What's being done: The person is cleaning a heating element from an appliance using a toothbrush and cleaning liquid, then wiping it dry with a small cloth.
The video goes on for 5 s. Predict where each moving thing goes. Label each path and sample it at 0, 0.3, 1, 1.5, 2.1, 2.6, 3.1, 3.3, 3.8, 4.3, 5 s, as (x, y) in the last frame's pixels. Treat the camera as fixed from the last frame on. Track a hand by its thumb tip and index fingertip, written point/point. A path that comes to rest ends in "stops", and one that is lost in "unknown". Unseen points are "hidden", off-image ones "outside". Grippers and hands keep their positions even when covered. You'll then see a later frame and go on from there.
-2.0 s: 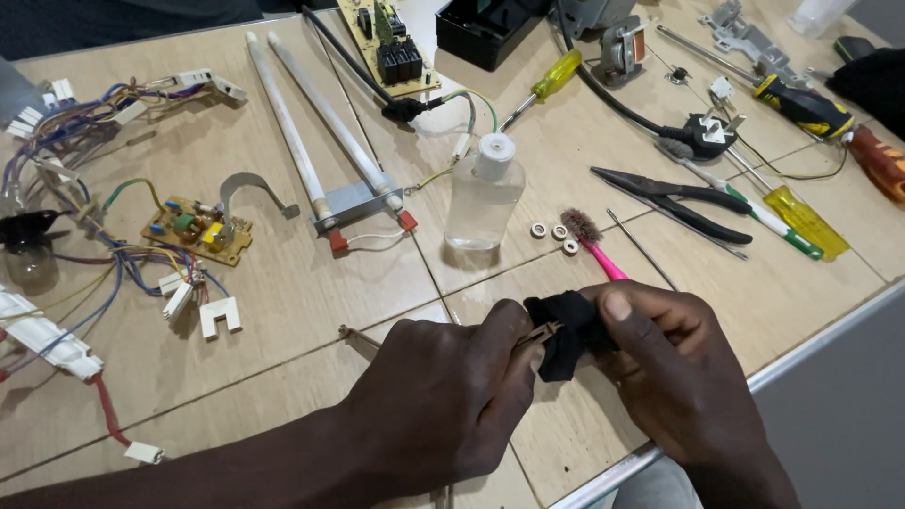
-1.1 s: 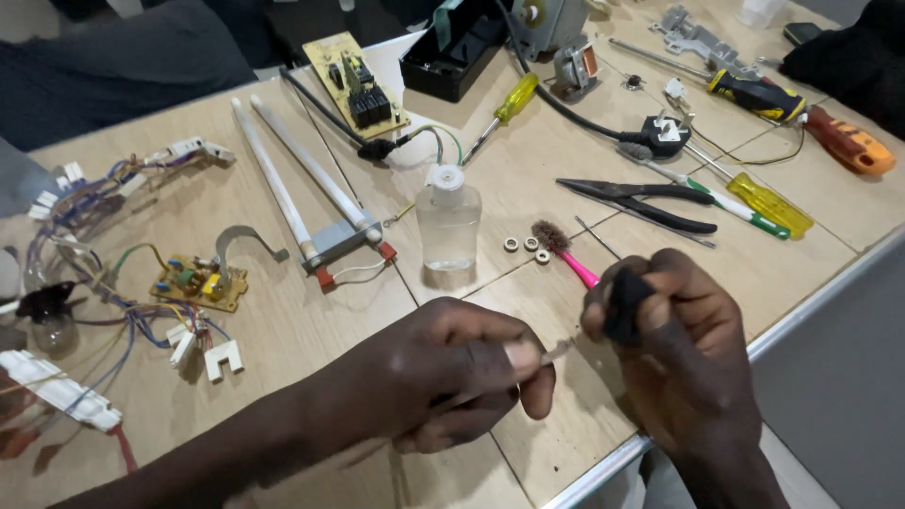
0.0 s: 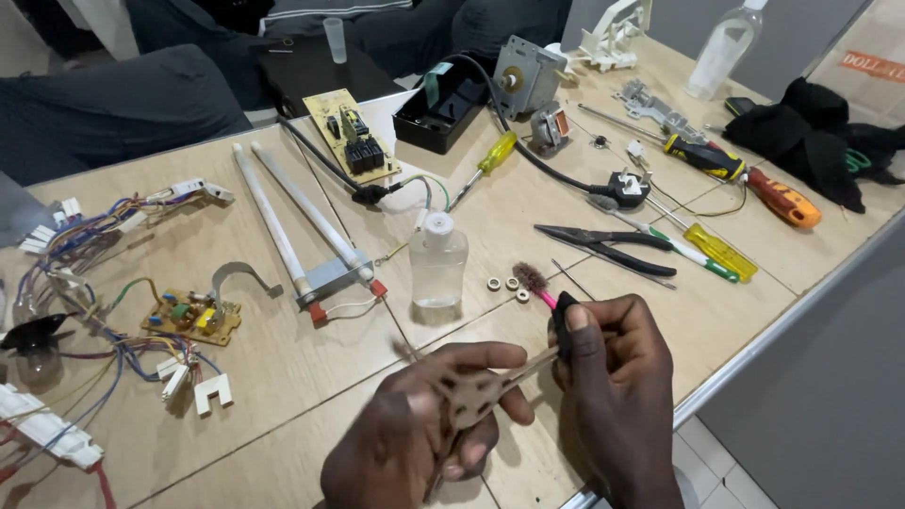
brown three-armed plastic roller support: (468, 394) (435, 388) (431, 386) (427, 390) (428, 392) (420, 385) (420, 387) (425, 390) stops
small black cloth: (564, 327) (535, 338) (584, 316) (542, 354) (568, 334) (532, 372) (548, 372) (555, 383) (555, 390) (545, 375) (553, 395)
left hand: (426, 381)/(517, 352) (459, 349)/(508, 347) (470, 357)/(520, 368) (483, 364)/(518, 375) (486, 369)/(522, 385) (484, 362)/(499, 384) (484, 359)/(491, 392) (493, 363)/(491, 396) (502, 375)/(497, 408) (495, 369)/(481, 398) (498, 370)/(486, 406)
right hand: (575, 307)/(572, 325) (543, 337)/(530, 313) (595, 316)/(575, 298) (547, 347)/(542, 355) (586, 310)/(567, 313) (567, 359)/(554, 343) (562, 350)/(554, 353) (560, 340)/(566, 380) (567, 359)/(562, 386) (563, 356)/(553, 373) (565, 361)/(568, 388)

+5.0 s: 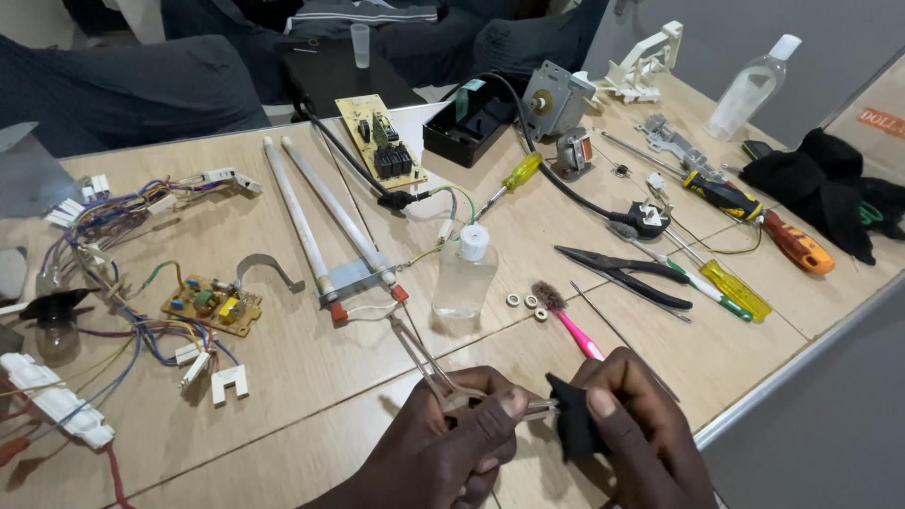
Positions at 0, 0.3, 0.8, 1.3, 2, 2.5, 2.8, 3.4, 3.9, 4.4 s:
small black cloth: (574, 418) (580, 429) (582, 428) (560, 403) (568, 394) (565, 403) (572, 413) (570, 401) (557, 400) (602, 382)
left hand: (527, 388)/(512, 423) (530, 396)/(509, 428) (526, 386)/(511, 420) (517, 373)/(491, 414) (523, 381)/(499, 416) (522, 386)/(510, 421) (528, 394)/(515, 421) (527, 393)/(514, 425) (520, 380)/(495, 416) (506, 375)/(514, 412)
right hand: (590, 385)/(589, 413) (586, 374)/(585, 425) (589, 383)/(588, 424) (580, 386)/(562, 405) (608, 382)/(541, 382) (577, 390)/(590, 410) (584, 384)/(598, 415) (580, 369)/(589, 413) (571, 394)/(577, 400) (630, 370)/(616, 389)

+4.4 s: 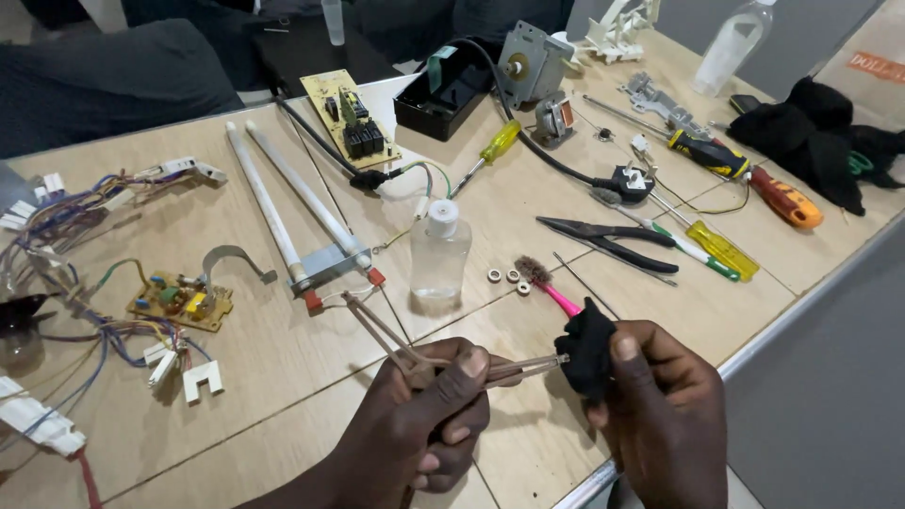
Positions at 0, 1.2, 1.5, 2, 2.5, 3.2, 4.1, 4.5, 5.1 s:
brown three-armed plastic roller support: (423, 375) (424, 371) (429, 374) (447, 378) (449, 378) (450, 368) stops
small black cloth: (587, 351) (580, 343) (526, 375) stops
long thin metal needle: (605, 307) (605, 307) (605, 307) (616, 309) (729, 339) (651, 317) (640, 343) stops
left hand: (486, 350)/(495, 387) (485, 350)/(497, 376) (462, 322)/(481, 355) (453, 326)/(512, 333) (466, 326)/(526, 331) (501, 337)/(522, 386) (500, 345)/(534, 366) (501, 346)/(537, 371) (503, 345)/(532, 388)
right hand: (615, 337)/(602, 357) (583, 328)/(578, 341) (609, 327)/(599, 315) (635, 327)/(634, 310) (702, 315)/(748, 280) (590, 317)/(597, 330) (563, 339)/(567, 352) (560, 339)/(563, 354) (553, 336)/(553, 367)

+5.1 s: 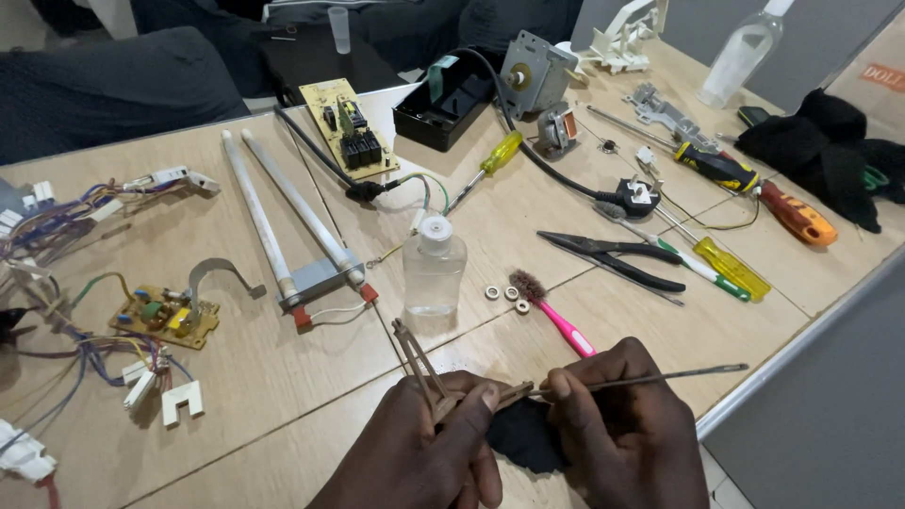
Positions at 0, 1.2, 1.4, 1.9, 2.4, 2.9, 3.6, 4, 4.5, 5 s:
brown three-armed plastic roller support: (447, 411) (447, 409) (441, 396) (436, 397) (434, 393) (435, 397) (433, 394) (437, 397) (438, 398) (444, 403)
long thin metal needle: (639, 380) (638, 377) (663, 378) (655, 416) (631, 441) (576, 471) (572, 457) (619, 456) (623, 440) (617, 444)
left hand: (500, 383)/(530, 430) (501, 380)/(533, 422) (491, 361)/(531, 410) (483, 357)/(529, 400) (486, 362)/(528, 396) (488, 371)/(495, 437) (486, 347)/(472, 465) (487, 351)/(487, 434) (486, 354)/(505, 420) (492, 364)/(487, 444)
right hand: (553, 372)/(553, 404) (570, 373)/(583, 398) (586, 362)/(594, 382) (561, 380)/(583, 407) (543, 389)/(556, 433) (519, 421)/(528, 463) (516, 417)/(540, 454) (530, 399)/(543, 440) (544, 383)/(561, 421) (529, 401)/(557, 433)

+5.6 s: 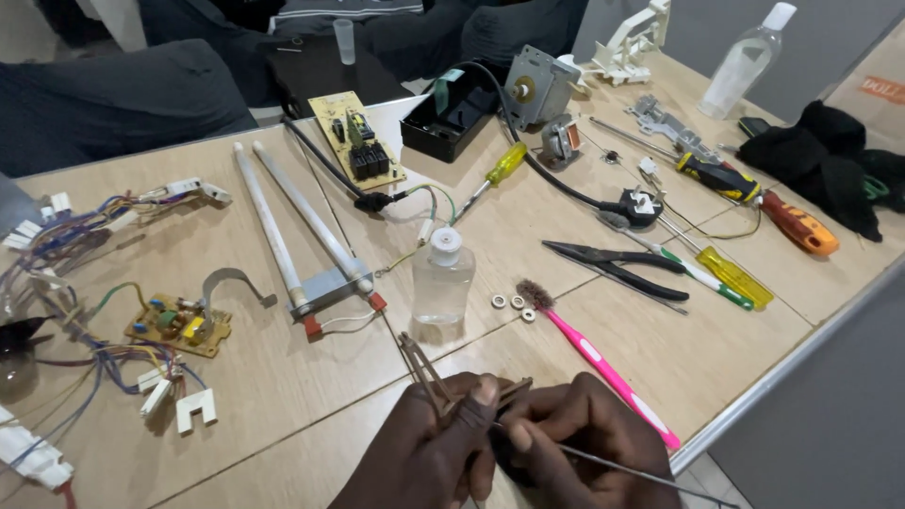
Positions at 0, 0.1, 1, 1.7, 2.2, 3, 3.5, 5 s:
brown three-armed plastic roller support: (452, 411) (451, 416) (450, 424) (453, 432) (455, 429) (443, 417) (449, 423) (450, 427)
long thin metal needle: (615, 465) (613, 447) (653, 444) (671, 478) (706, 479) (695, 483) (639, 442) (651, 462)
left hand: (500, 376)/(507, 448) (499, 377)/(497, 468) (471, 352)/(538, 391) (499, 393)/(526, 439) (496, 396)/(530, 413) (477, 370)/(537, 381) (480, 374)/(533, 370) (495, 400)/(523, 372)
right hand: (523, 420)/(547, 451) (535, 421)/(562, 445) (592, 410)/(611, 438) (575, 434)/(611, 481) (617, 413)/(651, 492) (612, 419)/(654, 477) (578, 392)/(578, 393) (569, 406)/(579, 417)

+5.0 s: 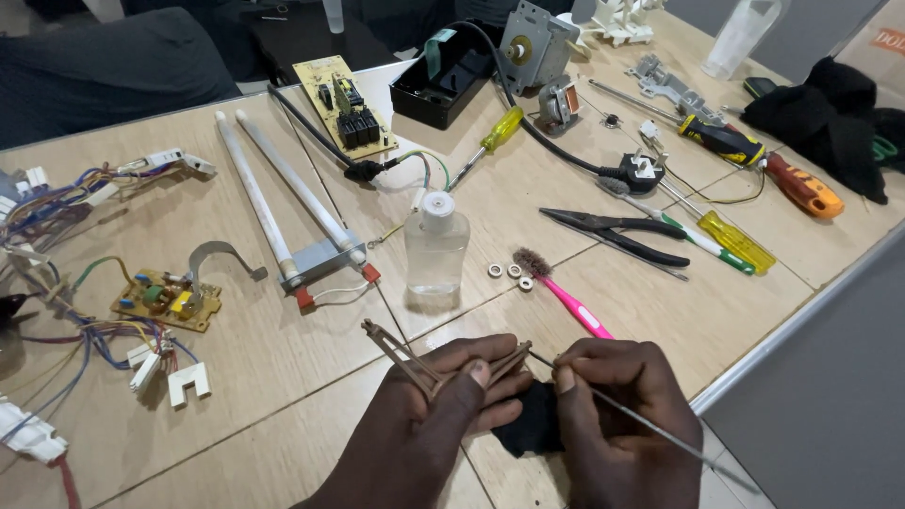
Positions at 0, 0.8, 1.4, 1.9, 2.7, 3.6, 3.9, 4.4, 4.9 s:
long thin metal needle: (645, 421) (713, 401) (706, 389) (653, 336) (650, 332) (671, 345) (685, 356) (685, 355) (728, 326)
left hand: (488, 363)/(517, 336) (478, 341)/(519, 341) (470, 346)/(516, 356) (471, 345)/(516, 360) (471, 356)/(518, 363) (465, 352)/(515, 356) stops
right hand: (563, 368)/(574, 379) (645, 356)/(644, 375) (648, 345)/(608, 367) (623, 324)/(617, 346) (607, 326)/(604, 347) (620, 330)/(621, 350) (623, 331)/(628, 353) (631, 332)/(633, 355) (665, 293)/(667, 332)

